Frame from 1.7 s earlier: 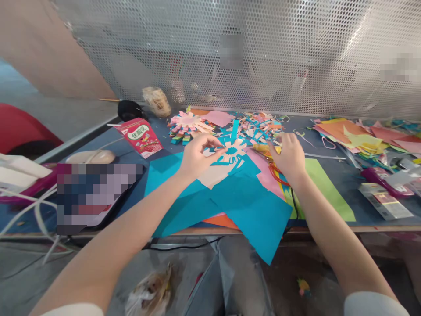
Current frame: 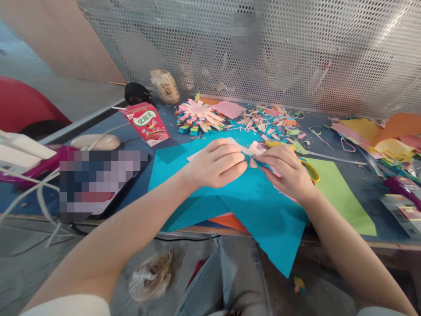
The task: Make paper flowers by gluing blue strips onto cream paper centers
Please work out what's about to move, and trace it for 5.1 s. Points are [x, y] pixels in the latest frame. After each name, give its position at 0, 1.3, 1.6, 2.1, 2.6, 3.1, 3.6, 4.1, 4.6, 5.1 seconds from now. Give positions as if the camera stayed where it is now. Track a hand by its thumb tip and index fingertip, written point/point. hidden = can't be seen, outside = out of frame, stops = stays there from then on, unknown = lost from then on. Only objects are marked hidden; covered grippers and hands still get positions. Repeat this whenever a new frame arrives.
cream paper flower with blue strip petals: [253, 154] [254, 160] [256, 170] [256, 174] [257, 175] [254, 162] [252, 154] [253, 160] stops
left hand: [242, 164]/[245, 170] [249, 166]/[248, 165] [254, 167]/[251, 157] [256, 168]/[254, 159] [256, 170]/[256, 159] [251, 159]/[248, 149] [252, 163]/[246, 142] [259, 169]/[248, 158] [256, 172]/[242, 157] [255, 167]/[242, 157]
right hand: [262, 170]/[252, 161] [264, 167]/[258, 156] [265, 161]/[262, 151] [266, 158]/[263, 151] [265, 159]/[263, 153] [263, 157]/[262, 150] [264, 160]/[264, 160] [263, 168]/[258, 176] stops

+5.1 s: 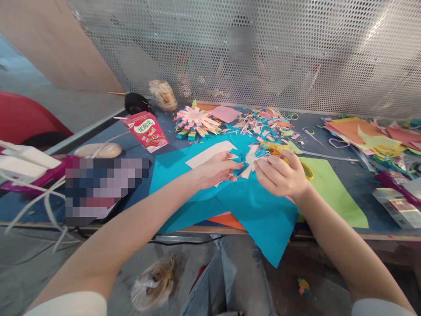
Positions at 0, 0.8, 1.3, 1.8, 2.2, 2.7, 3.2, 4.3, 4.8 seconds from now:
cream paper flower with blue strip petals: [247, 162] [253, 154] [270, 146] [274, 134] [287, 127] [293, 124] [291, 125] [272, 137] [258, 147]
left hand: [249, 167]/[237, 158] [246, 156]/[240, 158] [238, 193]/[254, 173] [236, 188]/[256, 184] [243, 191]/[265, 195] [240, 187]/[259, 191] [238, 188]/[262, 195] [244, 193]/[261, 200] [244, 186]/[256, 187]
right hand: [257, 170]/[254, 176] [262, 160]/[261, 165] [271, 144]/[271, 147] [279, 140]/[286, 142] [291, 132]/[296, 141] [297, 130]/[300, 140] [295, 130]/[299, 141] [276, 141]/[281, 145] [262, 151]/[267, 152]

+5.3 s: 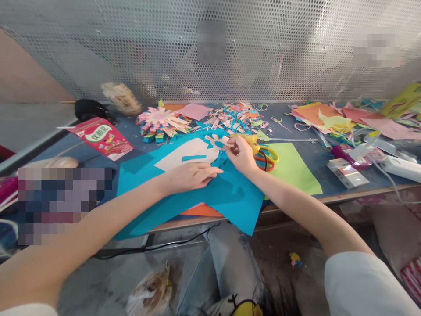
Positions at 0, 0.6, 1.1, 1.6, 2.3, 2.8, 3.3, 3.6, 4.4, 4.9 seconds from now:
cream paper flower with blue strip petals: [219, 144] [218, 144] [219, 144] [219, 144] [219, 144] [219, 143] [224, 138] [228, 132] [228, 132] [232, 128]
left hand: [212, 177]/[222, 174] [203, 176]/[211, 160] unknown
right hand: [225, 147]/[228, 147] [224, 148]/[226, 147] [225, 147]/[227, 146] [224, 147]/[226, 146] [224, 147]/[226, 146] [224, 147]/[226, 146] [227, 142]/[233, 142] [231, 135]/[240, 138] [230, 135]/[239, 138] [234, 132]/[242, 135]

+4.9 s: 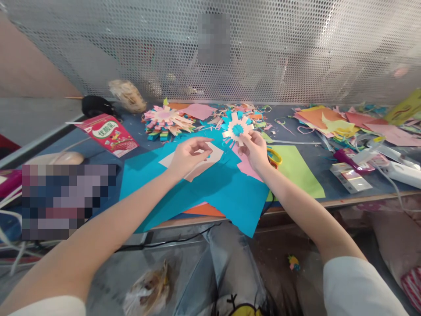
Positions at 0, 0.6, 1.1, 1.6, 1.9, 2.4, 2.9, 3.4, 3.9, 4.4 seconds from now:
cream paper flower with blue strip petals: [237, 129] [231, 135] [237, 129] [244, 125] [253, 119] [290, 106] [271, 108] [261, 111] [267, 110] [273, 111]
left hand: [213, 153]/[214, 142] [222, 157]/[218, 150] [213, 148]/[210, 139] [215, 154]/[211, 150] [219, 161]/[219, 152] unknown
right hand: [239, 134]/[247, 136] [231, 140]/[238, 140] [237, 135]/[243, 137] [243, 130]/[249, 134] [253, 124]/[259, 130] [288, 111]/[290, 115] [269, 116]/[271, 117] [260, 119]/[263, 119] [266, 116]/[270, 121] [270, 116]/[274, 122]

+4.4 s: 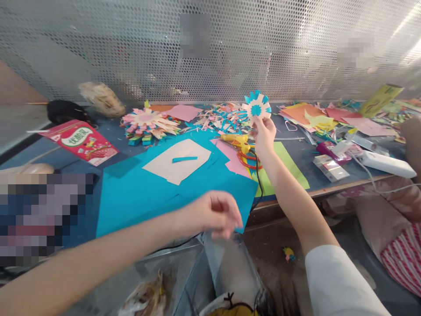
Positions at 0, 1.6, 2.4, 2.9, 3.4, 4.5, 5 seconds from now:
cream paper flower with blue strip petals: [256, 109] [239, 114] [227, 120] [225, 121] [225, 124] [206, 178] [206, 178]
right hand: [254, 114]/[258, 119] [239, 120]/[246, 124] [227, 125]/[236, 127] [226, 127]/[235, 128] [226, 129]/[234, 129] [206, 174]/[198, 144] [211, 148]/[205, 150]

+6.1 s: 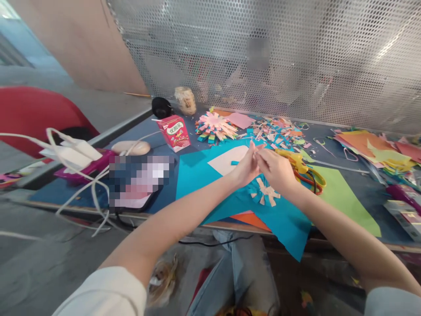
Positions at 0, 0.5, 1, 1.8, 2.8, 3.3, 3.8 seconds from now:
left hand: [254, 137]/[268, 146] [248, 136]/[272, 143] [255, 137]/[278, 149] [275, 165]/[278, 161] [274, 163]/[272, 148] [276, 162]/[265, 150] [269, 153]/[270, 150]
right hand: [256, 158]/[253, 164] [300, 145]/[298, 147] [284, 154]/[282, 161] [278, 165]/[268, 172] [278, 167]/[266, 168] [269, 173]/[267, 164] [286, 169]/[279, 169]

